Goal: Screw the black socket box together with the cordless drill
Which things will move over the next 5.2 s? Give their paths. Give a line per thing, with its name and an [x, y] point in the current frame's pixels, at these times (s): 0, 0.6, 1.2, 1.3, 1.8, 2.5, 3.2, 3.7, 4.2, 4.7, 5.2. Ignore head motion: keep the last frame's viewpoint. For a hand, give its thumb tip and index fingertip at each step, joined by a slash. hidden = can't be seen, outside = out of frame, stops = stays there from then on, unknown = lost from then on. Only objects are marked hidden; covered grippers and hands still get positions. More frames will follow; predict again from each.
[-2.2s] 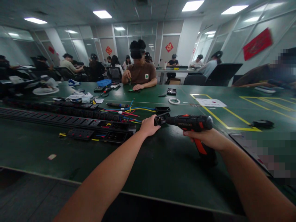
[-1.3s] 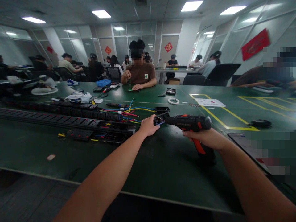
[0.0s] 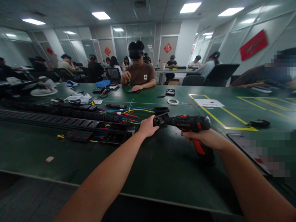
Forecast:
right hand: [183, 135]/[183, 133] [184, 136]/[178, 130] [183, 136]/[183, 135] [183, 136]/[183, 134] [183, 136]/[183, 134] [183, 136]/[180, 133] [183, 137]/[182, 135] [182, 138]/[182, 135] [182, 138]/[182, 136] [183, 136]/[180, 134] [183, 137]/[182, 134]

